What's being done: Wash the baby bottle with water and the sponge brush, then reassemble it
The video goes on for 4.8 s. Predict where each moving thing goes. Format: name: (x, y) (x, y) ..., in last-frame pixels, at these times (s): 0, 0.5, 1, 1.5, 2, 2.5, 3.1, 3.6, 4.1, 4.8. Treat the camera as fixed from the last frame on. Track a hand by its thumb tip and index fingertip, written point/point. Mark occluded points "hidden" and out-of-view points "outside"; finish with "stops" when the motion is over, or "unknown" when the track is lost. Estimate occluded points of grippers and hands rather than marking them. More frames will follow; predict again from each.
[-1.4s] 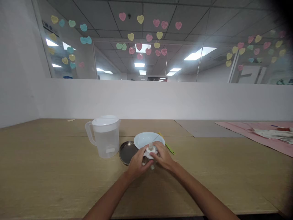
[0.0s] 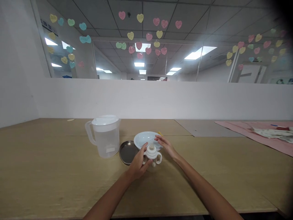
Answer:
white screw collar ring: (152, 152) (150, 150) (160, 137) (164, 133) (157, 144) (159, 140) (154, 149) (150, 151) stops
translucent silicone nipple: (152, 146) (150, 146) (162, 135) (168, 131) (156, 142) (157, 139) (152, 148) stops
right hand: (158, 141)/(155, 136) (161, 139)/(158, 132) (161, 138)/(157, 136) (167, 133)/(164, 132) (156, 144)/(154, 141) (157, 143)/(158, 132) (153, 152)/(155, 142) (152, 149)/(148, 147) (159, 147)/(157, 141) (159, 146)/(157, 140)

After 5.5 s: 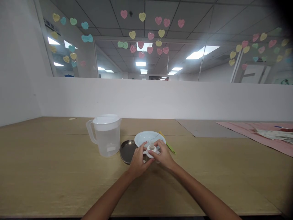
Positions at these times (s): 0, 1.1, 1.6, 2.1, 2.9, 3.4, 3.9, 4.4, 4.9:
white screw collar ring: (152, 151) (152, 151) (152, 150) (151, 149) (151, 150) (160, 138) (161, 139) (159, 138) (158, 146)
translucent silicone nipple: (152, 147) (151, 146) (151, 145) (151, 145) (151, 145) (163, 134) (164, 138) hidden hidden
right hand: (149, 151)/(153, 148) (152, 149)/(152, 146) (150, 152)/(149, 145) (155, 149)/(153, 134) (153, 150)/(149, 144) (161, 138)/(159, 136) (161, 139)/(162, 138) (162, 143)/(155, 135) (159, 143)/(157, 143)

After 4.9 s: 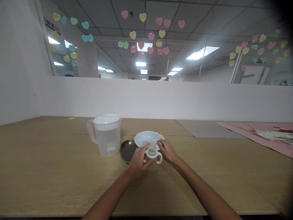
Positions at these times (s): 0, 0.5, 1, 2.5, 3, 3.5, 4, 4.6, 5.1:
clear plastic pitcher with white lid: (108, 134) (108, 134) (108, 132) (121, 131) (121, 132) (122, 133) (126, 132) (127, 132) (110, 130)
left hand: (153, 159)/(150, 145) (123, 138)/(104, 134) (118, 137)/(97, 138) (126, 141)/(114, 131) (126, 141)/(115, 131) (126, 142)/(116, 131) (126, 144)/(111, 133) (127, 144)/(113, 133) (120, 137)/(98, 137)
right hand: (159, 143)/(157, 143) (161, 141)/(157, 141) (157, 150)/(154, 152) (157, 151)/(155, 154) (157, 151)/(156, 154) (157, 151)/(156, 154) (157, 151)/(156, 154) (157, 151)/(156, 154) (170, 139)/(170, 136)

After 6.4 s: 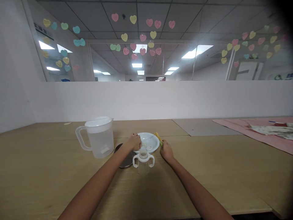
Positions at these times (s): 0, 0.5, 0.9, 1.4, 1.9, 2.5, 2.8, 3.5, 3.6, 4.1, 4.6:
yellow sponge brush with green handle: (161, 142) (162, 140) (149, 136) (143, 143) (142, 140) (149, 136) (150, 140) (146, 143) (146, 143) (146, 139) (143, 142)
thin straw with white weight: hidden (142, 143) (138, 142) (133, 140) (127, 138) (119, 142) (124, 146) hidden hidden hidden hidden
clear plastic bottle cap: (139, 146) (139, 146) (139, 146) (139, 146) (139, 146) (139, 146) (139, 146) (135, 145) (135, 145) (129, 137) (135, 142)
left hand: (138, 147)/(140, 149) (139, 141)/(141, 141) (137, 142)/(138, 142) (134, 143)/(136, 146) (128, 139)/(129, 138) (116, 138)/(118, 137) (124, 144)/(124, 145) (138, 148)/(138, 151) (138, 149)/(139, 151) (130, 143)/(133, 142) (138, 147)/(136, 138)
right hand: (164, 147)/(162, 141) (166, 147)/(164, 139) (161, 143)/(156, 136) (156, 148)/(149, 144) (155, 146)/(150, 141) (162, 141)/(157, 137) (160, 143)/(156, 140) (157, 144)/(152, 143) (157, 144)/(152, 143) (159, 141)/(155, 140) (156, 142)/(152, 141)

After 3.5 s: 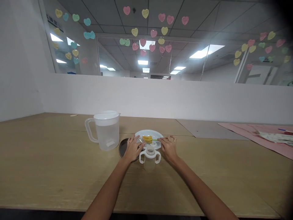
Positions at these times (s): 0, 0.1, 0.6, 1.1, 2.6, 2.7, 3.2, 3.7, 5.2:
clear plastic bottle cap: (141, 141) (141, 140) (136, 133) (142, 137) hidden (124, 147) stops
left hand: (144, 144)/(144, 147) (144, 144)/(144, 147) (137, 139)/(139, 138) (145, 143)/(142, 134) (134, 141)/(136, 138) (140, 142)/(142, 142) (145, 143)/(145, 145) (146, 144)/(147, 142) (145, 141)/(146, 135)
right hand: (163, 142)/(157, 140) (163, 142)/(158, 140) (165, 139)/(161, 137) (162, 140)/(158, 139) (165, 141)/(161, 141) stops

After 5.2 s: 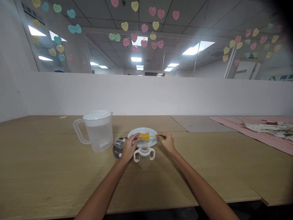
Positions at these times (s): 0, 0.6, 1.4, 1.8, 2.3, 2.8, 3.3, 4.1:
white screw collar ring: (148, 142) (148, 142) (148, 142) (148, 142) (148, 142) (148, 142) (141, 143) (139, 142)
translucent silicone nipple: (138, 137) (137, 137) (129, 136) (124, 135) hidden hidden hidden hidden
left hand: (139, 139)/(140, 134) (139, 138)/(139, 133) (127, 134)/(130, 139) (120, 134)/(124, 139) (127, 144)/(128, 144) (127, 142)/(129, 140) (134, 143)/(137, 142) (140, 143)/(140, 137)

